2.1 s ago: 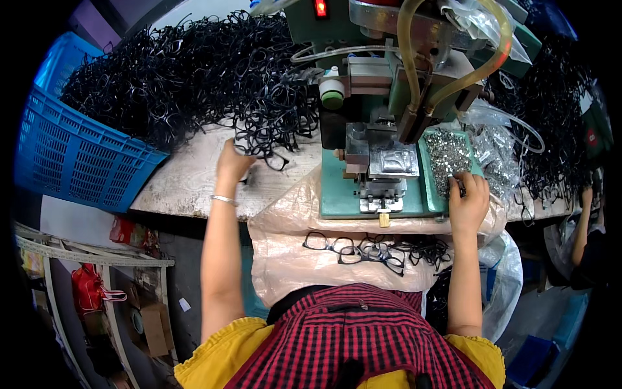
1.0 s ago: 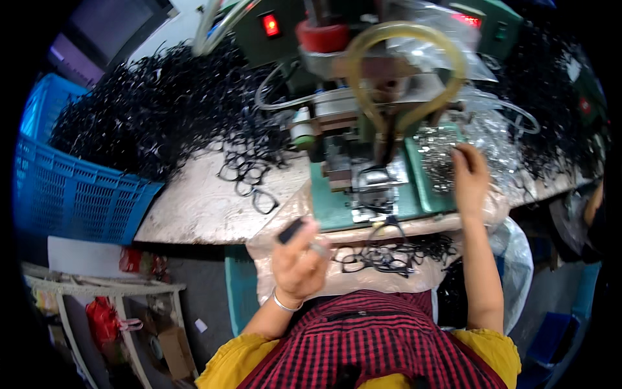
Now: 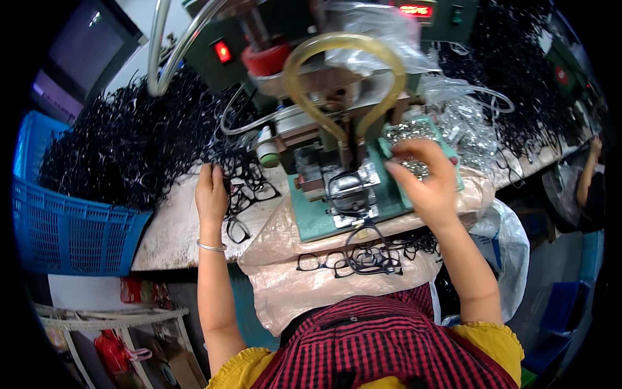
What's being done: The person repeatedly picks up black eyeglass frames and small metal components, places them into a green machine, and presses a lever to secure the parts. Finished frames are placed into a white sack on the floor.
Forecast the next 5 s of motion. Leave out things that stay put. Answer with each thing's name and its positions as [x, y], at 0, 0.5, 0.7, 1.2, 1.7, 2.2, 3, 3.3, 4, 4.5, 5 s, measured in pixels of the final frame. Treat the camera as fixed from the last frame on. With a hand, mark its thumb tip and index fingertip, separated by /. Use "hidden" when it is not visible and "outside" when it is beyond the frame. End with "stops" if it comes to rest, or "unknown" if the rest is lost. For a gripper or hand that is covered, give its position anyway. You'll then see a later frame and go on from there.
black eyeglass frame: [224, 180] [212, 187] [235, 169] [367, 218] [361, 220] [361, 220] [361, 220] [361, 220] hidden hidden hidden
black eyeglass frame: hidden hidden hidden hidden hidden [258, 199] [240, 199] [281, 210] [352, 221] [360, 221] [360, 221]
left hand: [218, 166]/[221, 173] [214, 194]/[218, 170] [220, 187]/[227, 159] [357, 233]/[363, 225] [215, 231]/[214, 225] [255, 192]/[247, 201] [251, 204]/[244, 189] [304, 211]/[303, 213] [351, 252]/[347, 241] [227, 227]/[236, 216] [220, 187]/[225, 194]
right hand: [395, 167]/[398, 150] [357, 162]/[369, 128] [360, 178]/[368, 137] [412, 158]/[415, 150] [441, 153]/[440, 147] [432, 168]/[433, 163] [357, 164]/[366, 130] [368, 181]/[370, 140] [415, 155]/[416, 148] [420, 150]/[421, 147] [436, 186]/[437, 180]

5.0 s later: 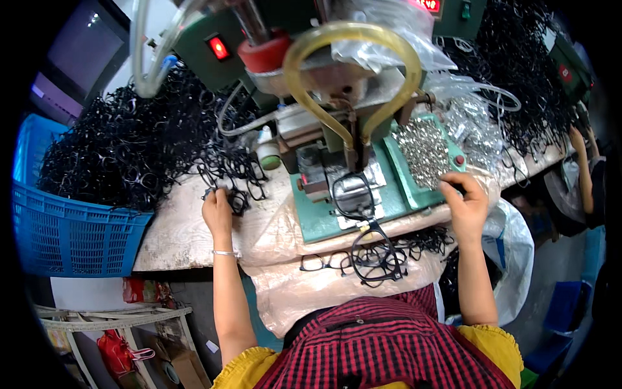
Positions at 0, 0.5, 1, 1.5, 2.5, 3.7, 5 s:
black eyeglass frame: [224, 198] [244, 207] [363, 227] [368, 222] [377, 238] [377, 238] hidden
black eyeglass frame: hidden hidden hidden hidden [225, 193] [305, 238] [368, 221]
left hand: [220, 187]/[225, 194] [230, 191]/[247, 187] [371, 213]/[383, 224] [357, 218]/[373, 227] [224, 199]/[221, 188] [326, 225]/[331, 224] [215, 199]/[210, 204]
right hand: [443, 187]/[444, 180] [369, 162]/[380, 133] [420, 156]/[423, 144] [400, 135]/[400, 131] [455, 192]/[456, 184] [378, 191]/[372, 147] [428, 135]/[429, 129]

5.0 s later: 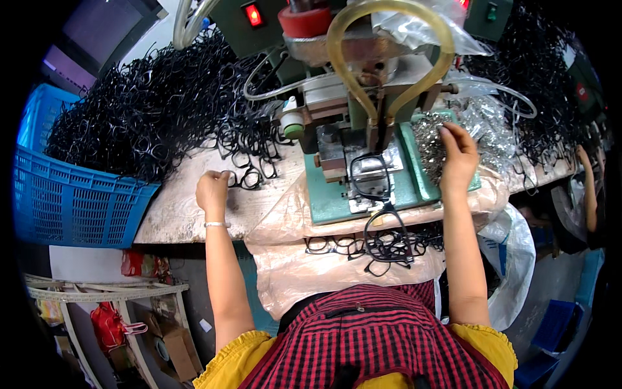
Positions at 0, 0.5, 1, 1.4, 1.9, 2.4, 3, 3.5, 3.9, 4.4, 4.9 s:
black eyeglass frame: [238, 180] [239, 189] [236, 148] [382, 208] [378, 206] [380, 207] [380, 207] hidden hidden hidden hidden
black eyeglass frame: hidden hidden hidden hidden hidden [251, 170] [274, 212] [275, 213] [325, 224] [264, 144] [241, 175]
left hand: [225, 175]/[220, 180] [234, 185]/[231, 187] [250, 162]/[249, 135] [367, 226]/[377, 218] [359, 239]/[366, 224] [235, 169]/[240, 153] [245, 178]/[245, 172] [267, 217]/[276, 206] [343, 221]/[366, 209] [293, 144]/[290, 112] [233, 178]/[229, 155]
right hand: [444, 131]/[446, 125] [431, 173]/[429, 161] [376, 149]/[392, 112] [436, 152]/[440, 139] [434, 134]/[436, 125] [433, 129]/[435, 120] [406, 147]/[411, 133] [380, 149]/[392, 118] [442, 157]/[446, 150] [366, 160]/[375, 146] [439, 148]/[442, 140]

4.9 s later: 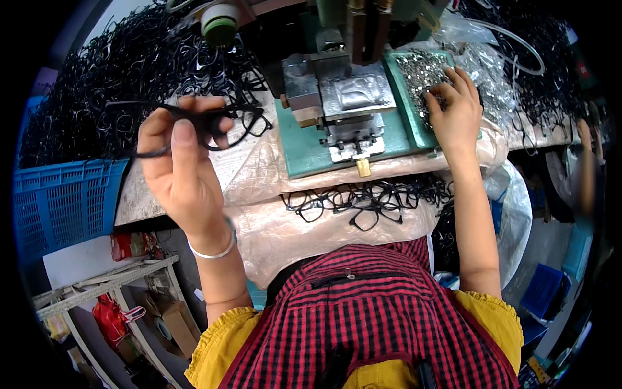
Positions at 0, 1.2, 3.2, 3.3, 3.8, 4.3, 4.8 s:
black eyeglass frame: [185, 126] [178, 82] [275, 207] [282, 201] [334, 187] [359, 151] [338, 198]
left hand: [176, 132]/[169, 104] [200, 63]/[186, 53] [285, 215]/[295, 210] [296, 213]/[305, 200] [351, 207]/[359, 204] [355, 172]/[374, 163] [234, 122]/[245, 103]
right hand: [433, 91]/[436, 82] [357, 84]/[376, 42] [388, 187]/[390, 186] [403, 131]/[406, 129] [450, 122]/[454, 116] [454, 93]/[454, 87] [442, 99]/[444, 90]

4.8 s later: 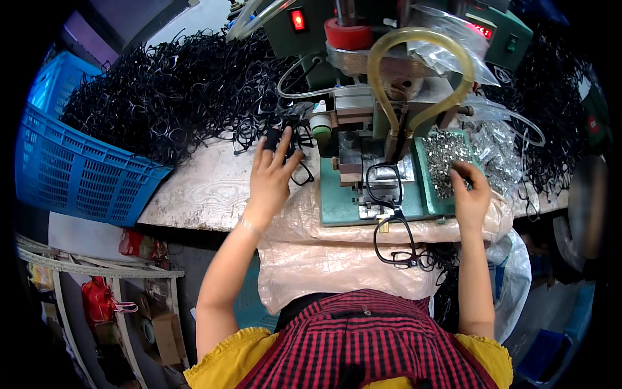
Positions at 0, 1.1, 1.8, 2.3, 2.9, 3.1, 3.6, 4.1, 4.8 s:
black eyeglass frame: hidden [289, 171] [407, 204] [393, 211] stops
black eyeglass frame: hidden hidden hidden hidden hidden hidden [271, 150] [279, 156] [381, 212]
left hand: [283, 168]/[296, 154] [278, 167]/[279, 164] [385, 220]/[390, 217] [373, 235]/[380, 223] [263, 149]/[259, 145] [260, 147]/[257, 143] [270, 145]/[274, 140] [305, 155]/[314, 147] [380, 220]/[390, 212]
right hand: [454, 173]/[456, 166] [401, 159]/[413, 135] [446, 172]/[452, 161] [444, 175]/[447, 170] [430, 163]/[429, 158] [441, 171]/[438, 163] [407, 162]/[419, 141] [399, 183]/[413, 138] [431, 168]/[433, 159]

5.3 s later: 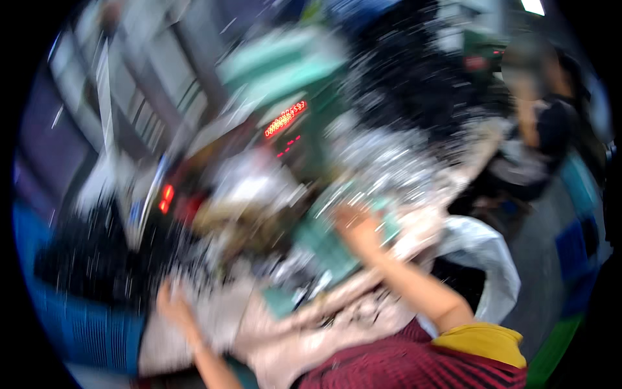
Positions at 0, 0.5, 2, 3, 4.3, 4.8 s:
black eyeglass frame: hidden hidden [314, 286] [329, 288] [329, 288] hidden
black eyeglass frame: hidden hidden hidden [208, 291] [307, 292] [313, 295]
left hand: [175, 286]/[166, 282] [193, 289]/[201, 289] [307, 301]/[307, 296] [214, 292]/[211, 289] [308, 302]/[310, 297] [257, 328]/[249, 320]
right hand: [338, 221]/[336, 214] [381, 232]/[381, 227] [342, 221]/[343, 216] [389, 228]/[387, 222] [356, 223]/[357, 213] [379, 204]/[377, 199]

